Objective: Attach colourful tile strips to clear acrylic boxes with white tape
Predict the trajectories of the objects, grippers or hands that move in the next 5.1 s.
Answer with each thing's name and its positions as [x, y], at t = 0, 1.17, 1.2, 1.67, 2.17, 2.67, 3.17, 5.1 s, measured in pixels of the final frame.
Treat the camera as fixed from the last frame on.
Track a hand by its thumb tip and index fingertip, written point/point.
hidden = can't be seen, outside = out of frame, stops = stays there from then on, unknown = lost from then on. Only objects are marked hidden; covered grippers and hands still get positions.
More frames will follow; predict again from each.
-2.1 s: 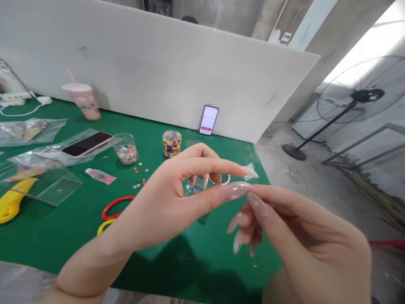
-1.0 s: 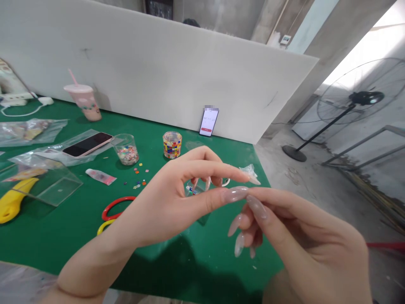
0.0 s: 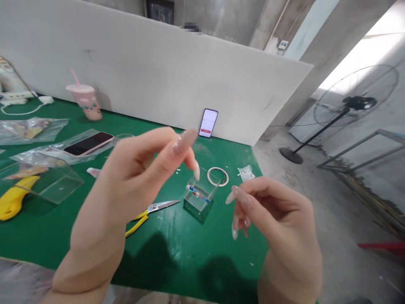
left hand: [195, 138]/[184, 178] [274, 229]/[230, 248] [273, 228]/[230, 248] [274, 243]/[235, 257] [278, 253]/[236, 274] [242, 231]/[230, 280] [226, 203]/[221, 248] [221, 187]/[261, 194]
right hand: [231, 189]/[235, 206] [255, 217]/[247, 218] [254, 218]/[248, 218] [288, 227]/[278, 233] [289, 212]/[278, 219] [303, 202]/[289, 227] [279, 172]/[266, 201] unknown

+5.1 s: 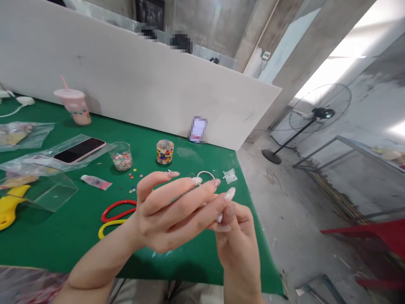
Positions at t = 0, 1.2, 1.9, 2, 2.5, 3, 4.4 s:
small piece of white tape: [220, 218] [208, 205] [218, 193] [218, 189] [219, 172] [212, 167] [203, 175]
left hand: [205, 196]/[225, 201] [189, 205]/[208, 190] [204, 187]/[221, 182] [207, 184]/[221, 179] [197, 174]/[202, 176] [210, 164]/[204, 182] [190, 174]/[192, 187]
right hand: [225, 205]/[207, 227] [210, 184]/[198, 216] [219, 183]/[206, 201] [217, 179]/[208, 198] [223, 162]/[209, 178] [215, 156]/[208, 178] [206, 159]/[201, 182]

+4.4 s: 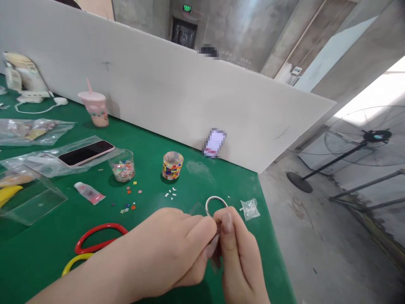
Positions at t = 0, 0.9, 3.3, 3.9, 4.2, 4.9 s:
small piece of white tape: [216, 238] hidden [221, 238] [222, 238] [225, 249] [234, 240]
left hand: [191, 229]/[192, 257] [188, 233]/[195, 263] [224, 248]/[222, 230] [223, 242]/[222, 223] [228, 250]/[229, 236] [221, 243]/[237, 224]
right hand: [224, 211]/[209, 248] [226, 221]/[209, 252] unknown

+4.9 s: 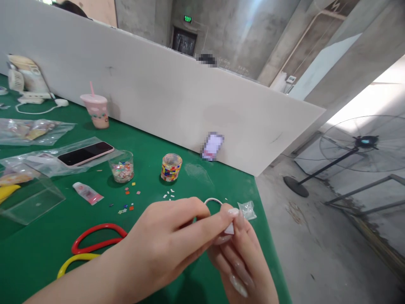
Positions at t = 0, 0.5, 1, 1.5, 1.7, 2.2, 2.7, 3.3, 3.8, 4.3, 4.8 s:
small piece of white tape: [229, 228] [228, 229] [225, 228] [225, 244] [223, 240] [233, 235] [232, 232] [237, 244] [241, 255] [243, 253] [249, 260]
left hand: [217, 228]/[232, 215] [210, 229]/[225, 220] [207, 218]/[228, 215] [218, 239]/[225, 233] [224, 238]/[220, 233] [204, 228]/[227, 226] [214, 229]/[209, 247] [219, 247]/[219, 251] [208, 248]/[240, 248] [222, 246]/[246, 249] [228, 252]/[259, 273]
right hand: [235, 216]/[219, 232] [233, 212]/[211, 241] [231, 211]/[215, 246] [228, 222]/[212, 259] [223, 221]/[216, 260] [235, 219]/[225, 254] [236, 218]/[230, 258] [239, 229]/[225, 261] [246, 237]/[231, 263] [248, 235]/[229, 268] [254, 244]/[236, 270]

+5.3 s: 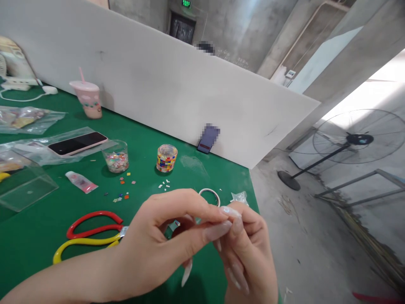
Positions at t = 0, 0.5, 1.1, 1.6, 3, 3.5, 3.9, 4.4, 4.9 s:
small piece of white tape: [230, 223] [226, 221] [215, 223] [218, 225] [215, 234] [216, 244] [224, 239] [224, 243] hidden
left hand: [217, 225]/[232, 231] [207, 220]/[232, 222] [200, 222]/[212, 219] [189, 233]/[207, 218] [210, 238]/[217, 228] [205, 237]/[219, 225] [186, 240]/[223, 232] [193, 240]/[226, 234] [183, 249]/[225, 237]
right hand: [230, 213]/[214, 237] [231, 204]/[215, 230] [221, 204]/[206, 235] [226, 211]/[208, 232] [223, 217]/[203, 239] [216, 231]/[205, 244] [225, 226]/[217, 242] [228, 229]/[220, 241] [232, 235]/[221, 239]

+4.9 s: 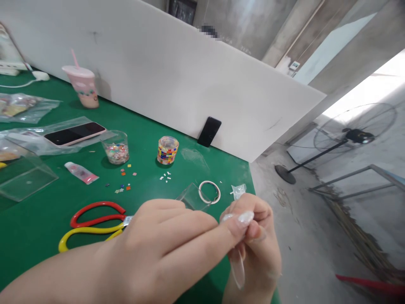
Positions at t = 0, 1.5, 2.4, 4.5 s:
left hand: [197, 240]/[240, 228] [225, 244]/[248, 231] [220, 241]/[241, 237] [238, 253]/[228, 224]
right hand: [252, 226]/[237, 230] [252, 231]/[241, 240] [250, 232]/[240, 245] [237, 208]/[216, 237]

